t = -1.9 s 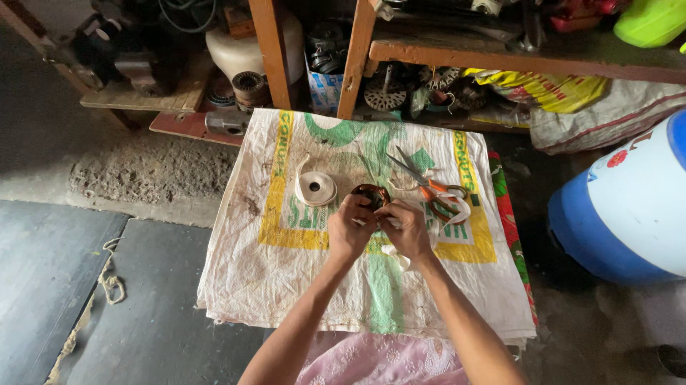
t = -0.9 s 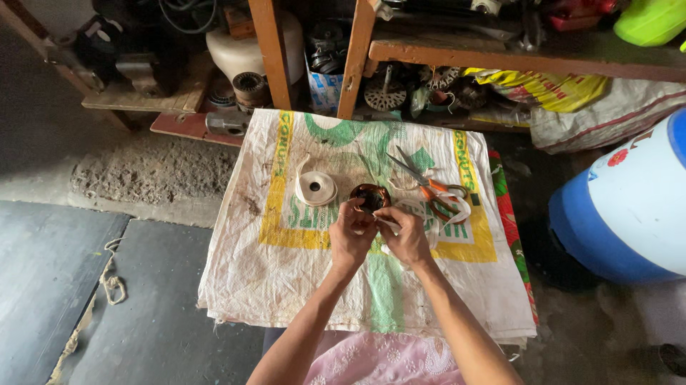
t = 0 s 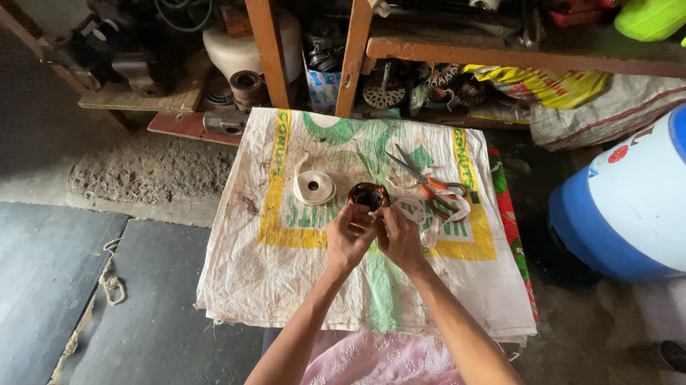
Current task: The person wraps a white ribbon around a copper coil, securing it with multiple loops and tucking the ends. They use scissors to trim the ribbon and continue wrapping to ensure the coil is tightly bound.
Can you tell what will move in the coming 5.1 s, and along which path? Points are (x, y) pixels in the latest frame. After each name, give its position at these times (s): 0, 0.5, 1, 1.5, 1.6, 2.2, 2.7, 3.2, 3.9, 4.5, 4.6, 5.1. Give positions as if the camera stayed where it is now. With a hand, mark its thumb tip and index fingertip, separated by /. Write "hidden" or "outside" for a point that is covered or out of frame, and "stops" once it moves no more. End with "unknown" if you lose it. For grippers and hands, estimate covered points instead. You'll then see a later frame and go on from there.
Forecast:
long white ribbon strip: (407, 212) (412, 217) (380, 221) (378, 224) (378, 225) (381, 236) (388, 242) (388, 242) (379, 247) stops
left hand: (372, 224)/(368, 211) (371, 216)/(371, 208) (376, 213)/(370, 208) (368, 208)/(366, 208) (366, 208)/(364, 208) (380, 231)/(346, 185) (384, 220)/(336, 179) (382, 234)/(355, 179) (381, 232)/(359, 184) stops
right hand: (380, 222)/(380, 212) (378, 219)/(382, 213) (382, 224)/(385, 226) (384, 235)/(389, 237) (383, 238)/(388, 240) (393, 232)/(401, 225) (392, 231)/(401, 220) (392, 192)/(393, 188) (387, 196)/(385, 193) stops

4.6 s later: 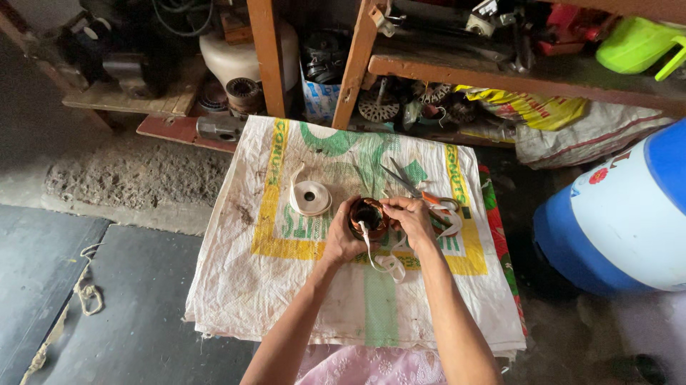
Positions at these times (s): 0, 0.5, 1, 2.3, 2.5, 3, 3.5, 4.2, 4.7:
long white ribbon strip: (386, 263) (387, 267) (389, 267) (385, 263) (387, 261) (410, 270) (418, 275) (412, 270) (413, 277)
left hand: (378, 246)/(358, 196) (379, 247)/(360, 198) (381, 244)/(361, 198) (345, 264)/(352, 257) (352, 261)/(364, 263) (324, 246)/(308, 230) (373, 276)/(376, 259) (324, 271)/(331, 268) (383, 282)/(386, 235)
right hand: (385, 208)/(381, 202) (385, 208)/(381, 203) (388, 207)/(385, 201) (363, 258)/(363, 265) (359, 273)/(355, 276) (393, 273)/(386, 282) (383, 269)/(380, 284) (429, 243)/(429, 258) (382, 257)/(380, 270)

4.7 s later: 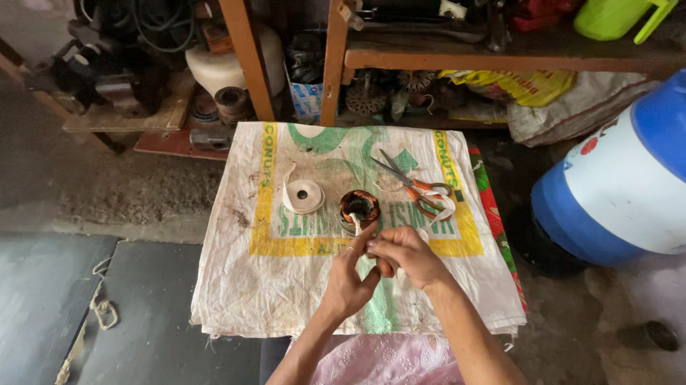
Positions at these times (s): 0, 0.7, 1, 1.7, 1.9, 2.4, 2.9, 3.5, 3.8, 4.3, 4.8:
long white ribbon strip: (370, 252) (340, 246) (329, 249) (356, 262) (345, 254) (322, 259) (366, 256) (350, 261) (340, 271) (341, 276) (306, 282)
left hand: (374, 270)/(373, 224) (284, 246)/(287, 256) (262, 261)/(254, 255) (353, 266)/(353, 275) (313, 256)/(314, 263) (251, 286)/(239, 281) (381, 262)/(381, 262) (331, 267)/(328, 273) (384, 298)/(370, 306) (400, 304)/(389, 306) (372, 274)/(366, 273)
right hand: (372, 246)/(371, 258) (397, 239)/(399, 250) (399, 229)/(405, 240) (356, 266)/(365, 275) (375, 251)/(383, 261) (387, 233)/(395, 241) (377, 250)/(386, 253) (376, 256)/(382, 256) (388, 248)/(385, 244) (391, 233)/(384, 232) (385, 246)/(385, 240)

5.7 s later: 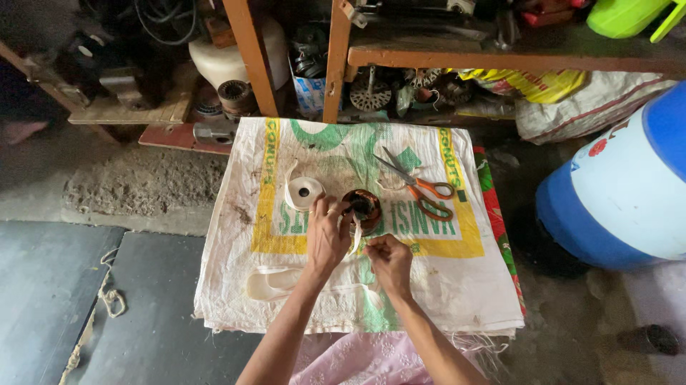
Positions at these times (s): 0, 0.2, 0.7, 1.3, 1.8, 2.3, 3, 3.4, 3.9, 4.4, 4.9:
long white ribbon strip: (345, 287) (343, 287) (340, 286) (339, 286) (335, 286) (336, 284) (343, 289) (298, 287) (301, 284) (341, 287) (338, 287)
left hand: (347, 216)/(346, 204) (358, 210)/(356, 202) (362, 210)/(354, 212) (364, 210)/(357, 210) (354, 197)/(351, 195) (351, 202)/(351, 188) (370, 241)/(365, 204) (336, 256)/(330, 236) (368, 248)/(352, 215) (370, 241)/(348, 187) (371, 236)/(334, 181)
right hand: (367, 247)/(369, 244) (367, 246)/(368, 245) (365, 245)/(368, 245) (366, 244)/(368, 243) (367, 246)/(368, 244) (368, 245)/(370, 240) (381, 246)/(381, 246) stops

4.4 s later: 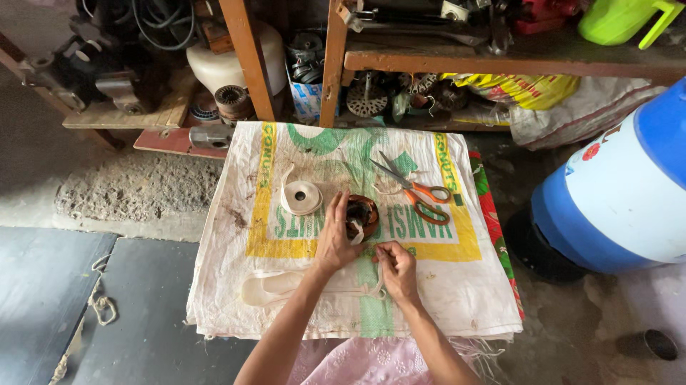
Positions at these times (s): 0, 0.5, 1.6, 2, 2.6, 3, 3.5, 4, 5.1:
copper wire coil (round motor stator): (359, 217) (355, 215) (348, 207) (348, 208) (353, 214) stops
long white ribbon strip: (338, 291) (335, 292) (337, 289) (336, 289) (336, 290) (336, 290) (333, 289) (334, 290) (355, 248)
left hand: (367, 245)/(344, 190) (368, 240)/(330, 185) (360, 229)/(323, 185) (359, 227)/(323, 184) (365, 236)/(334, 183) (365, 239)/(338, 187) (365, 238)/(340, 187) (363, 241)/(339, 186) (351, 235)/(341, 228)
right hand: (378, 249)/(377, 250) (376, 249)/(376, 249) (360, 222)/(369, 222) (360, 222)/(369, 222) (359, 231)/(369, 231) (360, 234)/(371, 235) (366, 236)/(372, 221) (362, 234)/(356, 217) (359, 183)/(358, 178)

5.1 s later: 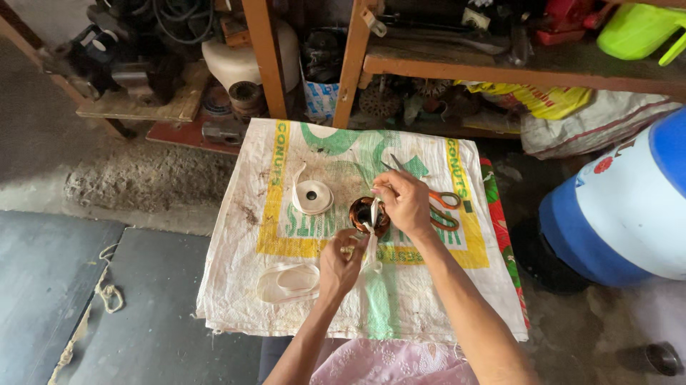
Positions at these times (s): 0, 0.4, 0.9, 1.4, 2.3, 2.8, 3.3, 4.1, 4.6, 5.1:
long white ribbon strip: (371, 251) (368, 262) (361, 270) (393, 205) (367, 251) (366, 257) (385, 210) (377, 239) (377, 235) (374, 227)
left hand: (367, 238)/(357, 231) (375, 216)/(375, 211) (388, 215)/(392, 206) (383, 221)/(387, 217) (352, 231)/(347, 206) (346, 265)/(349, 256) (390, 288)/(381, 301) (383, 250)/(370, 256) (381, 247)/(372, 260) (376, 253)/(371, 258)
right hand: (379, 186)/(379, 182) (383, 199)/(386, 194) (385, 219)/(383, 214) (405, 183)/(399, 180) (389, 208)/(378, 201) (407, 180)/(384, 206) (468, 130)/(425, 153) (393, 218)/(392, 209) (383, 227)/(392, 221) (389, 184)/(389, 183)

